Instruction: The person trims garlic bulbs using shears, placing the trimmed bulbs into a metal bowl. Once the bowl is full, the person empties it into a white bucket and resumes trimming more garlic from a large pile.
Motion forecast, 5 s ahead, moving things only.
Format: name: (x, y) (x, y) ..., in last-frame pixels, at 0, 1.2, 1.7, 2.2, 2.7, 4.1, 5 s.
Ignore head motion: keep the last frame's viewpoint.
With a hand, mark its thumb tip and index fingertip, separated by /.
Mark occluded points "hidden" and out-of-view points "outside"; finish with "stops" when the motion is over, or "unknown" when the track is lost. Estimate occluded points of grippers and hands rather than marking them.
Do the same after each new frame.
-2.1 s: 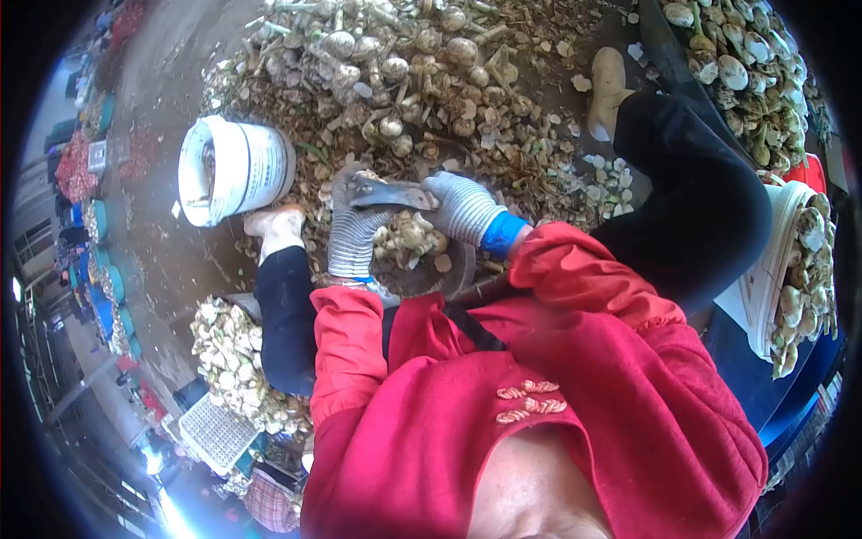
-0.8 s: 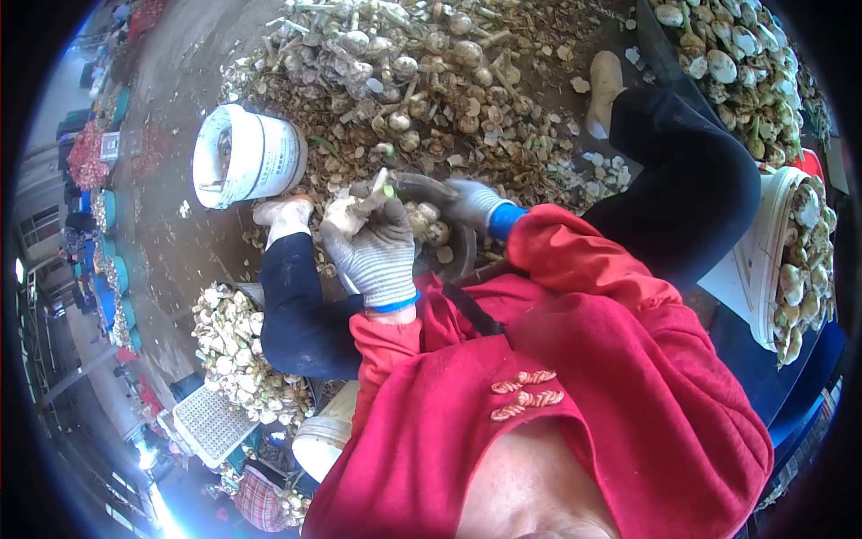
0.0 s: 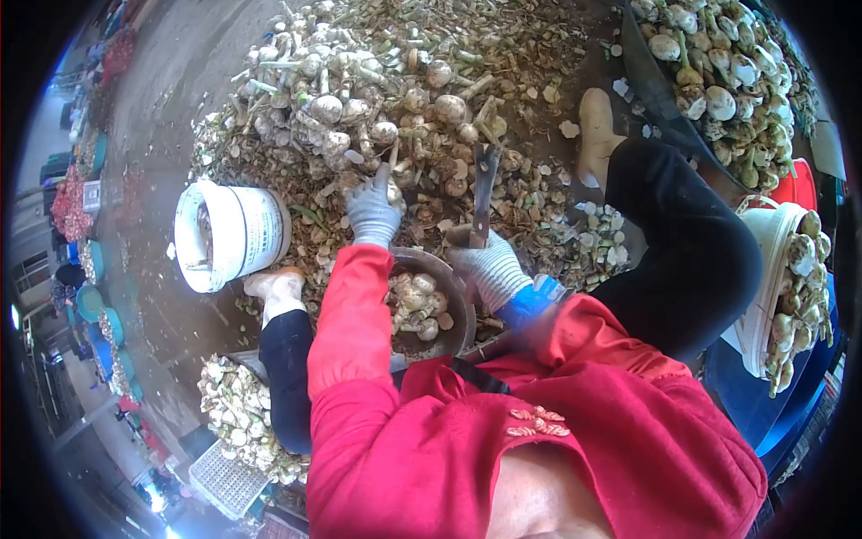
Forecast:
metal garlic trimming knife: (483, 189) (433, 256) (415, 284) (473, 207) (478, 195) hidden (477, 199)
garlic bulb with stalk: (387, 193) (407, 347) (366, 322) hidden hidden hidden hidden
garlic bulb with stalk: hidden hidden hidden (407, 184) (415, 223) (397, 365) hidden
left hand: (397, 202)/(383, 169) (441, 345)/(411, 324) (341, 324)/(373, 299) (371, 275)/(360, 265) (406, 244)/(398, 231) (433, 356)/(387, 336) (389, 306)/(356, 285)
right hand: (450, 252)/(452, 239) (467, 279)/(463, 269) (428, 301)/(424, 288) (460, 255)/(459, 244) (450, 231)/(452, 217) (479, 258)/(471, 246) (460, 240)/(467, 232)

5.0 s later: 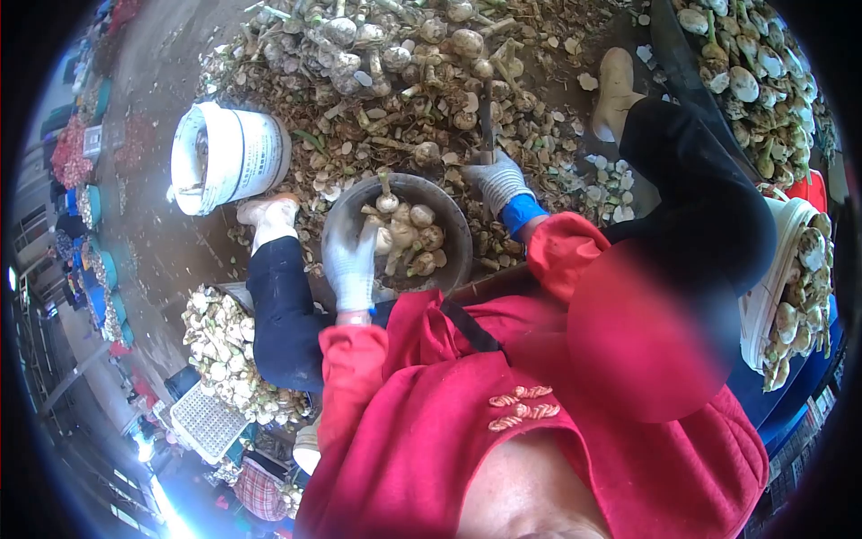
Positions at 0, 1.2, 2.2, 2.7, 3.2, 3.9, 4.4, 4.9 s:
metal garlic trimming knife: (486, 129) (405, 250) (444, 165) (460, 131) (462, 120) (396, 265) (446, 144) (398, 250)
garlic bulb with stalk: hidden (394, 231) (329, 264) hidden hidden hidden hidden hidden
garlic bulb with stalk: hidden hidden hidden hidden (334, 111) (383, 249) (345, 276) (345, 236)
left hand: (382, 226)/(350, 201) (416, 250)/(393, 217) (314, 276)/(339, 244) (349, 93)/(346, 75) (350, 120)/(326, 101) (412, 273)/(385, 240) (374, 287)/(333, 251) (365, 231)/(371, 214)
right hand: (464, 168)/(472, 163) (447, 232)/(437, 217) (464, 208)/(464, 200) (449, 183)/(448, 170) (441, 168)/(443, 162) (435, 244)/(424, 236) (465, 171)/(459, 169) (422, 239)/(408, 219)

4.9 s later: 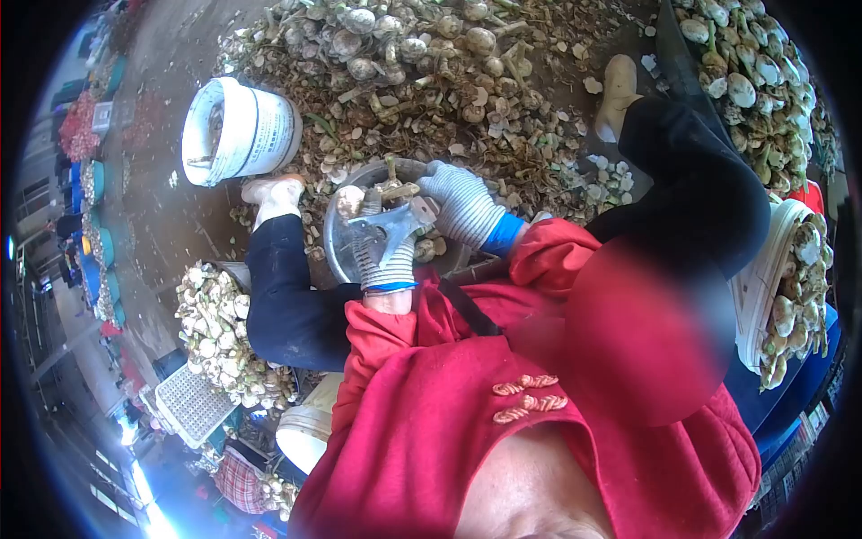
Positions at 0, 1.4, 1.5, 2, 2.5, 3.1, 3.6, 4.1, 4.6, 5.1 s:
metal garlic trimming knife: (403, 220) (437, 118) (435, 119) (399, 228) (467, 150) (420, 174) (468, 123) (435, 138) (405, 222) (417, 185)
garlic bulb with stalk: hidden (376, 165) (373, 171) (388, 205) (377, 234) (345, 203) hidden hidden hidden hidden
garlic bulb with stalk: hidden (399, 78) (399, 78) (399, 78) (399, 78) (399, 78) (399, 78) (391, 114) (393, 198) (331, 203)
left hand: (372, 198)/(379, 184) (397, 184)/(368, 152) (388, 187)/(377, 161) (418, 222)/(383, 189) (420, 240)/(364, 210) (307, 224)/(355, 179) (387, 103)/(365, 96) (412, 128)/(388, 105) (418, 219)/(387, 188) (302, 218)/(352, 182)
right hand: (426, 211)/(415, 190) (401, 185)/(392, 164) (403, 190)/(392, 173) (443, 216)/(433, 203) (484, 198)/(484, 191) (442, 196)/(436, 190) (452, 161)/(455, 153) (447, 162)/(447, 155) (448, 215)/(438, 199) (433, 192)/(429, 176)

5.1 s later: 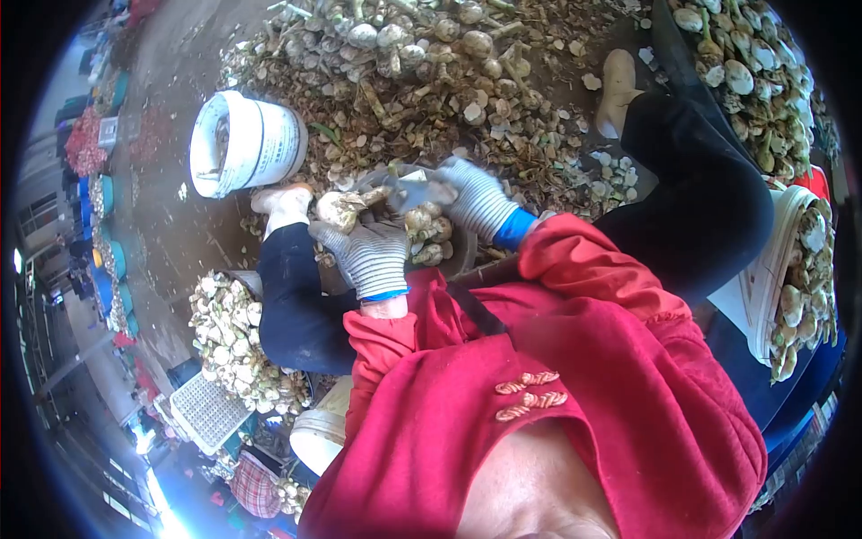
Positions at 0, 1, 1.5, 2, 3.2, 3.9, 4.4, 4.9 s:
metal garlic trimming knife: (420, 190) (482, 119) (460, 108) (406, 225) hidden (481, 115) (493, 116) (485, 109)
garlic bulb with stalk: hidden hidden (418, 167) (398, 207) (361, 227) hidden hidden hidden
left hand: (309, 226)/(356, 189) (405, 118)/(385, 125) (417, 203)/(401, 174) (433, 219)/(404, 189) (367, 235)/(365, 208) (425, 112)/(412, 103) (219, 124)/(204, 113) (414, 117)/(411, 112)
right hand: (436, 196)/(431, 180) (461, 156)/(463, 146) (431, 161)/(421, 146) (454, 216)/(441, 206) (484, 185)/(484, 179) (463, 157)/(463, 148) (466, 152)/(468, 145) (460, 145)/(463, 137)

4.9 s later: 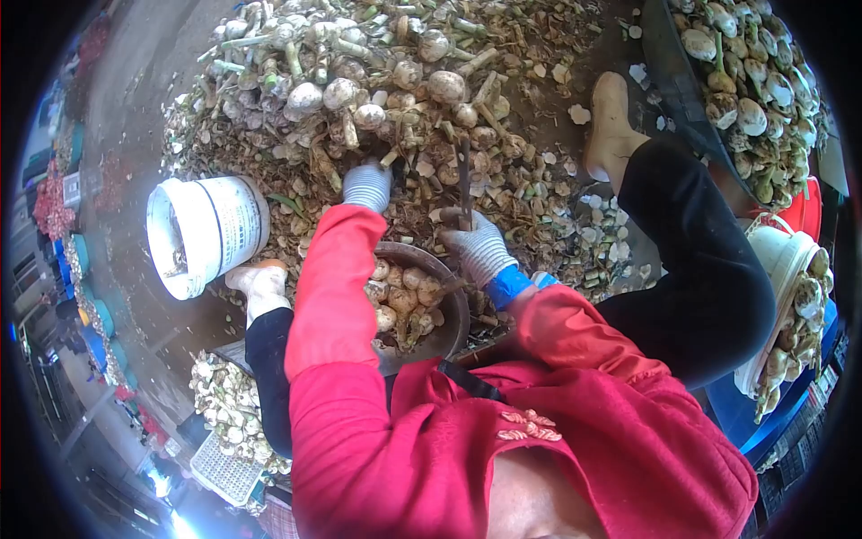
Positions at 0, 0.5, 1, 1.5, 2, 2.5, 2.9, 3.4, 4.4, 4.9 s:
metal garlic trimming knife: (465, 182) (392, 285) (411, 322) (414, 329) (417, 337) (478, 275) (536, 214) (472, 196) (411, 349) (418, 256)
garlic bulb with stalk: hidden (355, 286) (375, 325) (393, 415) (334, 363) (375, 383) (384, 329) hidden hidden hidden
garlic bulb with stalk: hidden hidden hidden hidden hidden hidden hidden hidden (388, 339) (428, 396)
left hand: (381, 180)/(376, 172) (362, 296)/(350, 267) (409, 331)/(390, 317) (428, 402)/(374, 401) (337, 377)/(339, 344) (358, 407)/(379, 363) (368, 343)/(339, 322) (345, 172)/(352, 174) (400, 356)/(376, 326) (437, 405)/(421, 356)
right hand: (441, 235)/(442, 218) (425, 287)/(417, 272) (443, 310)/(431, 295) (505, 273)/(500, 261) (431, 332)/(419, 316) (468, 264)/(461, 250) (475, 268)/(475, 249) (442, 256)/(441, 243) (445, 335)/(436, 326) (456, 285)/(450, 272)

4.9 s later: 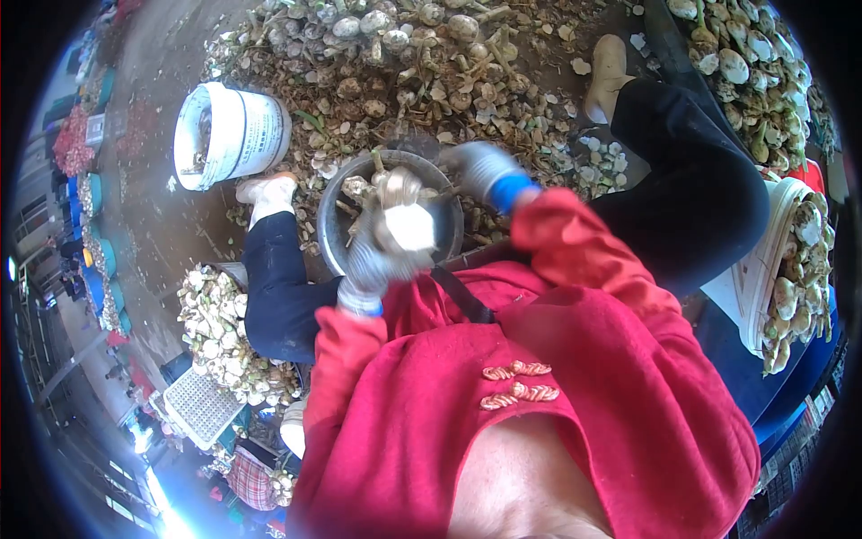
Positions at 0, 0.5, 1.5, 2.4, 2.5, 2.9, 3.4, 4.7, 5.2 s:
metal garlic trimming knife: (420, 146) (409, 166) (460, 102) (467, 83) (456, 89) (386, 199) (418, 191) (486, 93) (431, 97)
garlic bulb with stalk: (405, 229) (313, 187) hidden hidden hidden hidden hidden hidden hidden
garlic bulb with stalk: hidden hidden hidden (340, 116) (336, 135) (372, 183) (391, 197) hidden hidden
left hand: (413, 237)/(405, 187) (290, 203)/(333, 166) (379, 115)/(370, 97) (317, 120)/(343, 103) (305, 143)/(345, 121) (395, 204)/(385, 189) (426, 208)/(389, 172) (423, 98)/(413, 99) (411, 174)/(399, 143)
right hand: (453, 177)/(448, 166) (417, 185)/(411, 175) (442, 147)/(444, 139) (439, 124)/(442, 117) (435, 139)/(436, 131) (432, 189)/(421, 180) (446, 195)/(439, 186) (456, 136)/(460, 129) (412, 147)/(407, 132)

